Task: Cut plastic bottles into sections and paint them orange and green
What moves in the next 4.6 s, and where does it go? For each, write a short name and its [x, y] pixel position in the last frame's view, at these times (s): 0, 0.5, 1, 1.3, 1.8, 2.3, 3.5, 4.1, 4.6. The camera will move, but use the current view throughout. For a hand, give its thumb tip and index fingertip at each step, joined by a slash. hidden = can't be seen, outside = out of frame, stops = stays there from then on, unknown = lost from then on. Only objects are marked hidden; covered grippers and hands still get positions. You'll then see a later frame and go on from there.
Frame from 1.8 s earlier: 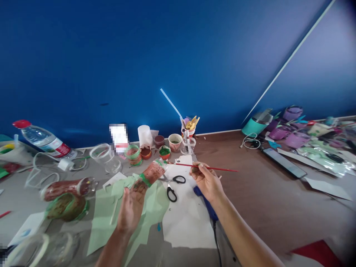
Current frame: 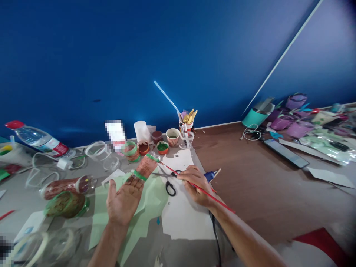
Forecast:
orange and green painted bottle section: [146, 167] [145, 166] [147, 167] [147, 167] [145, 166] [150, 167] [148, 166] [147, 165] [166, 183]
red paintbrush: [195, 186] [195, 186] [196, 188] [195, 188] [196, 188] [200, 184] [200, 182] [206, 181] [200, 178]
left hand: [113, 181]/[132, 175] [112, 181]/[127, 177] [113, 181]/[130, 176] [112, 183]/[130, 174] [110, 183]/[127, 177] [117, 181]/[134, 176] [113, 180]/[132, 173] [113, 181]/[128, 178] [131, 180]/[149, 182]
right hand: [185, 181]/[177, 180] [185, 180]/[177, 179] [185, 183]/[177, 179] [185, 183]/[176, 180] [186, 181]/[177, 181] [188, 179]/[180, 180] [190, 178]/[182, 177] [192, 173]/[185, 171] [190, 179]/[184, 162]

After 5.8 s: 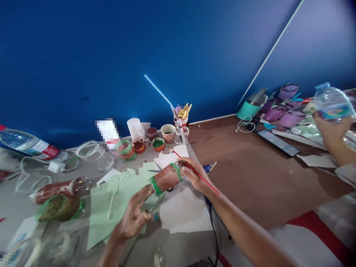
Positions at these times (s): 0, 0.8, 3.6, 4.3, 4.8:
orange and green painted bottle section: [166, 179] [147, 166] [144, 166] [143, 165] [141, 164]
left hand: [131, 192]/[136, 186] [115, 182]/[135, 172] [128, 187]/[137, 173] [110, 181]/[132, 172] [107, 180]/[128, 171]
right hand: [181, 168]/[178, 161] [196, 164]/[187, 169] [186, 169]/[179, 170] [183, 170]/[176, 171] [185, 172]/[178, 171]

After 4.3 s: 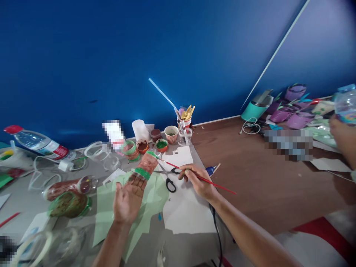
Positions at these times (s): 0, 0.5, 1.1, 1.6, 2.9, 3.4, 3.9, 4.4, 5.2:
orange and green painted bottle section: [147, 165] [145, 164] [149, 166] [148, 166] [146, 164] [143, 164] [143, 164] [167, 182] [169, 178]
red paintbrush: [195, 176] [199, 178] [192, 183] [194, 184] [189, 188] [191, 187] [191, 186] [198, 177] [198, 174]
left hand: [116, 180]/[137, 171] [113, 179]/[133, 171] [117, 180]/[136, 172] [119, 179]/[135, 172] [115, 179]/[130, 174] [112, 180]/[127, 175] [113, 180]/[127, 176] [134, 178]/[153, 183] unknown
right hand: [186, 171]/[180, 171] [188, 173]/[181, 171] [182, 180]/[175, 177] [184, 179]/[176, 178] [180, 184]/[172, 182] [181, 182]/[173, 182] [181, 181]/[174, 181] [186, 179]/[180, 161] [187, 168]/[182, 159]

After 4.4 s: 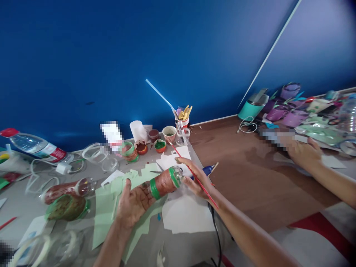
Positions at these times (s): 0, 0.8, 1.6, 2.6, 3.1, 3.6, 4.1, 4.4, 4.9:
orange and green painted bottle section: [165, 182] [167, 178] [149, 167] [146, 168] [146, 168] [148, 168] [145, 167] stops
red paintbrush: [195, 177] [196, 173] [194, 181] [191, 182] [190, 182] [191, 183] [194, 183] stops
right hand: [184, 178]/[178, 160] [185, 168]/[180, 159] [184, 176]/[176, 175] [181, 179]/[174, 177] [181, 180]/[174, 178] [182, 178]/[175, 178] stops

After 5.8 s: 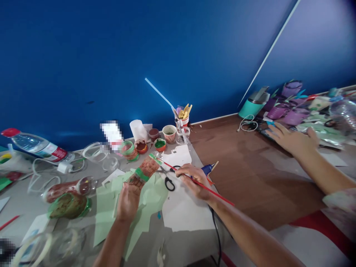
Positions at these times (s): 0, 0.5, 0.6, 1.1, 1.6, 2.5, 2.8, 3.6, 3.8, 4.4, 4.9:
left hand: [123, 178]/[136, 170] [131, 182]/[135, 185] [133, 183]/[133, 186] [144, 189]/[142, 178] [147, 192]/[140, 180] [145, 194]/[141, 178] [145, 192]/[140, 177] [141, 187]/[143, 173] stops

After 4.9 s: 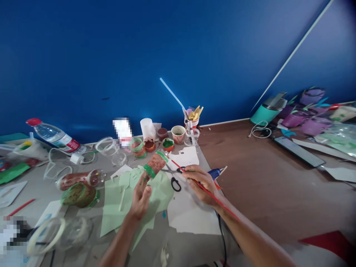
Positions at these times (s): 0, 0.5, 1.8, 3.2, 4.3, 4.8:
red paintbrush: [200, 185] [194, 188] [204, 183] [209, 179] [208, 178] [205, 180]
left hand: [149, 184]/[153, 171] [146, 183]/[153, 170] [151, 188]/[147, 172] [163, 195]/[157, 176] [155, 192]/[145, 175] [150, 190]/[144, 173]
right hand: [191, 179]/[182, 178] [185, 182]/[177, 180] [193, 176]/[184, 175] [197, 175]/[190, 176] [198, 174]/[191, 174] [195, 179]/[187, 173]

